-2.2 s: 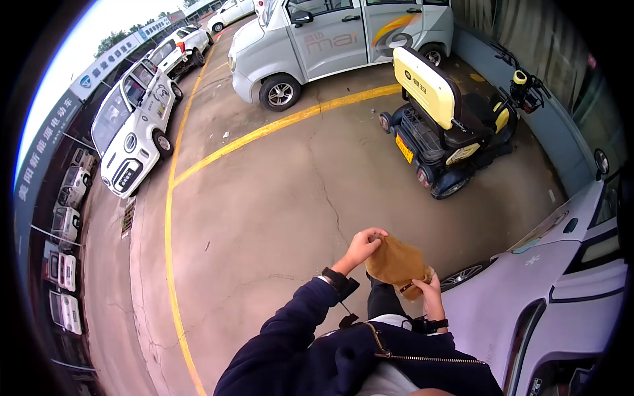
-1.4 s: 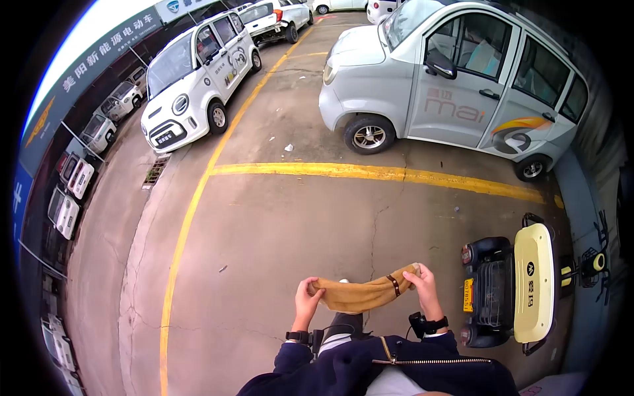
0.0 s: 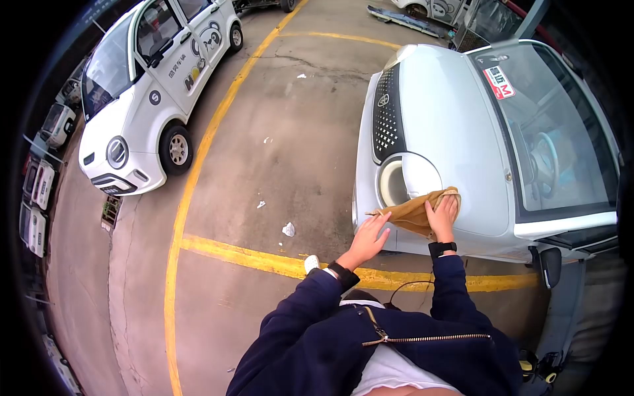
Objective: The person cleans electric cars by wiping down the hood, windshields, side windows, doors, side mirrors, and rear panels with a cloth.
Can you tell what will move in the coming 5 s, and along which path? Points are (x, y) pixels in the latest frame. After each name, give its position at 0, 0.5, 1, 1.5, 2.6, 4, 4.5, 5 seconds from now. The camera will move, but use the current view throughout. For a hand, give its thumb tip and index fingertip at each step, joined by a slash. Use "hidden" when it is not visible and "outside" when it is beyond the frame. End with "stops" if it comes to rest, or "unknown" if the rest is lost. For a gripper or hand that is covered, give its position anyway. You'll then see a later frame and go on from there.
tan cleaning cloth: (418, 213) (429, 167) (422, 127) (426, 76) (427, 51) (456, 52) (458, 58) (461, 59)
left hand: (388, 231)/(388, 211) (409, 168)/(418, 155) (404, 117)/(407, 108) (417, 65)/(422, 59) (416, 45)/(419, 46) (456, 49)/(466, 51) (458, 54)/(468, 58) (457, 54)/(466, 57)
right hand: (425, 202)/(448, 191) (425, 156)/(443, 147) (423, 122)/(444, 125) (423, 82)/(452, 84) (426, 56)/(448, 57) (463, 60)/(471, 66) (468, 67)/(475, 74) (469, 67)/(475, 73)

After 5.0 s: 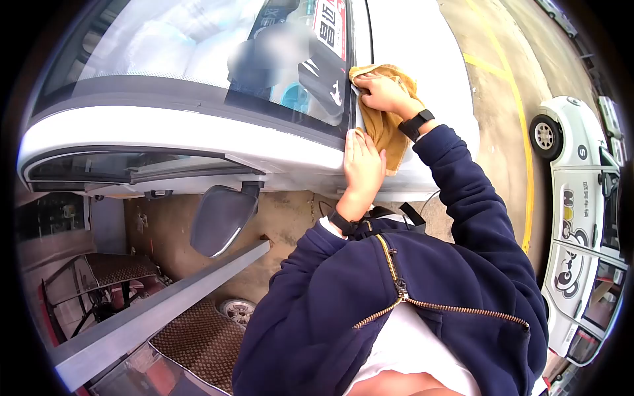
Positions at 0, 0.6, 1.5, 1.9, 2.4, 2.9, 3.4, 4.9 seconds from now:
tan cleaning cloth: (384, 117) (388, 109) (389, 104) (380, 97) (401, 100) (439, 159) (495, 283) (587, 267)
left hand: (382, 153)/(365, 134) (382, 146)/(371, 125) (383, 140)/(373, 117) (373, 136)/(364, 114) (383, 140)/(376, 118) (398, 165)/(409, 160) (500, 273)/(510, 281) (592, 249)/(592, 249)
right hand: (366, 96)/(353, 82) (358, 93)/(357, 64) (359, 89)/(359, 78) (345, 89)/(347, 81) (360, 91)/(362, 90) (433, 146)/(434, 146) (500, 280)/(497, 278) (584, 285)/(583, 288)

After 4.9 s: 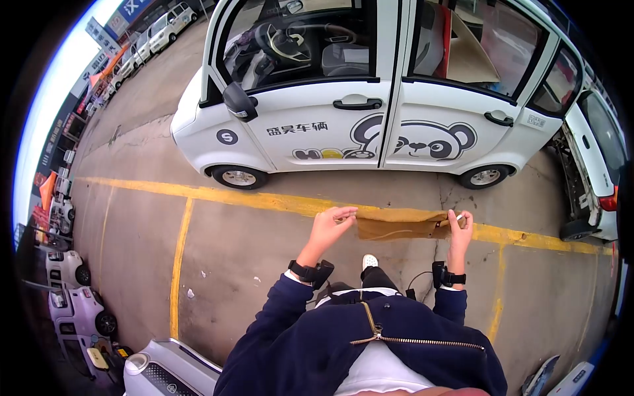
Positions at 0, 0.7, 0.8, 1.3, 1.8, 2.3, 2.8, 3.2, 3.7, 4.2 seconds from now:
tan cleaning cloth: (403, 224) (337, 11) (339, 11) (345, 78) (336, 25) (342, 81) (323, 147) (301, 240) (273, 338) (225, 365)
left hand: (353, 219)/(354, 208) (333, 28)/(329, 13) (339, 22)/(334, 9) (347, 84)/(342, 76) (342, 32)/(345, 17) (341, 90)/(337, 79) (334, 166)/(323, 168) (321, 254)/(307, 257) (291, 345)/(291, 353) (243, 371)/(252, 376)
right hand: (451, 211)/(458, 215) (355, 18)/outside (352, 12)/outside (355, 85)/(351, 73) (350, 41)/(351, 22) (351, 86)/(341, 73) (327, 137)/(311, 127) (294, 220)/(287, 228) (257, 317)/(252, 325) (201, 356)/(200, 362)

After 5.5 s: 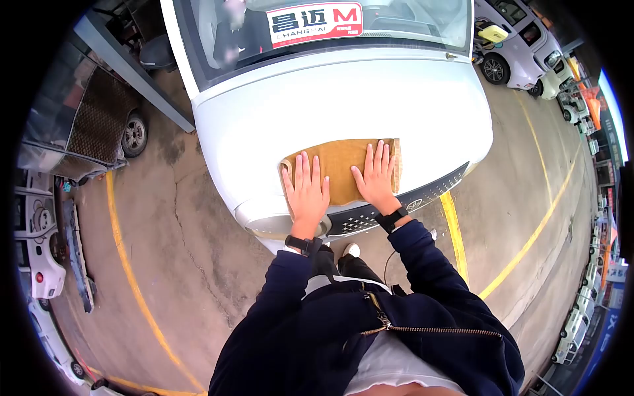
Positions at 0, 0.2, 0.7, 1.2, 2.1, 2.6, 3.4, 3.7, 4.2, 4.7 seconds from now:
tan cleaning cloth: (341, 171) (346, 148) (353, 77) (371, 93) (412, 121) (395, 70) (411, 99) (426, 137) (431, 149) (430, 148)
left hand: (327, 179)/(315, 157) (333, 155)/(321, 132) (347, 82)/(334, 63) (359, 109)/(339, 89) (399, 116)/(386, 97) (385, 65)/(371, 48) (398, 94)/(386, 74) (416, 133)/(407, 114) (420, 147)/(413, 129) (418, 148)/(413, 130)
right hand: (353, 168)/(370, 145) (356, 140)/(368, 116) (359, 66)/(363, 51) unknown

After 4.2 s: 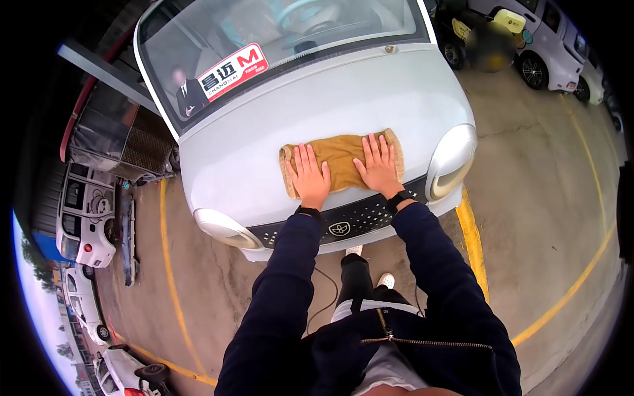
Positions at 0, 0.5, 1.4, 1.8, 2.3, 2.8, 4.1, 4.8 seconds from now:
tan cleaning cloth: (341, 163) (342, 162) (349, 164) (414, 154) (439, 143) (462, 138) (439, 32) (427, 43)
left hand: (323, 163)/(307, 145) (323, 165)/(308, 146) (322, 169)/(309, 150) (420, 159)/(401, 143) (446, 146)/(426, 127) (469, 137)/(454, 123) (441, 52)/(430, 39) (440, 60)/(427, 50)

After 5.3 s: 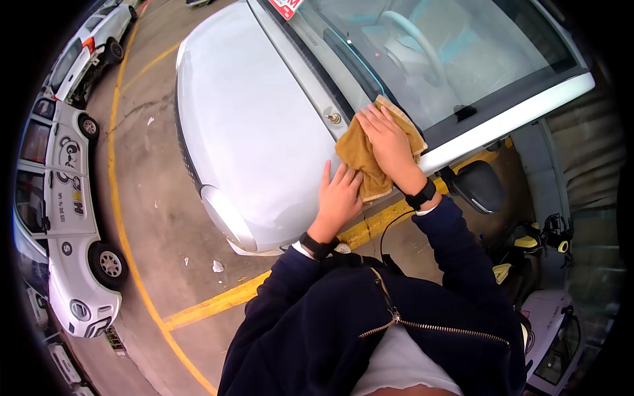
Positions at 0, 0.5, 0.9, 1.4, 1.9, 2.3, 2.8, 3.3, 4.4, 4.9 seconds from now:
tan cleaning cloth: (376, 150) (382, 175) (441, 146) (410, 183) (492, 197) (492, 189) (497, 194) (497, 196) (471, 184) (479, 192)
left hand: (358, 196)/(360, 171) (362, 207)/(368, 189) (405, 181)/(411, 154) (391, 187)/(394, 169) (474, 186)/(489, 175) (488, 191)/(489, 176) (493, 195)/(484, 180) (492, 197)/(478, 178) (464, 180)/(456, 183) (455, 198)/(449, 201)
right hand: (369, 134)/(361, 118) (368, 171)/(364, 159) (464, 132)/(462, 121) (431, 193)/(432, 191) (502, 197)/(510, 186) (494, 189)/(499, 175) (499, 198)/(503, 188) (502, 204)/(503, 199) (460, 154)/(452, 154) (490, 166)/(486, 164)

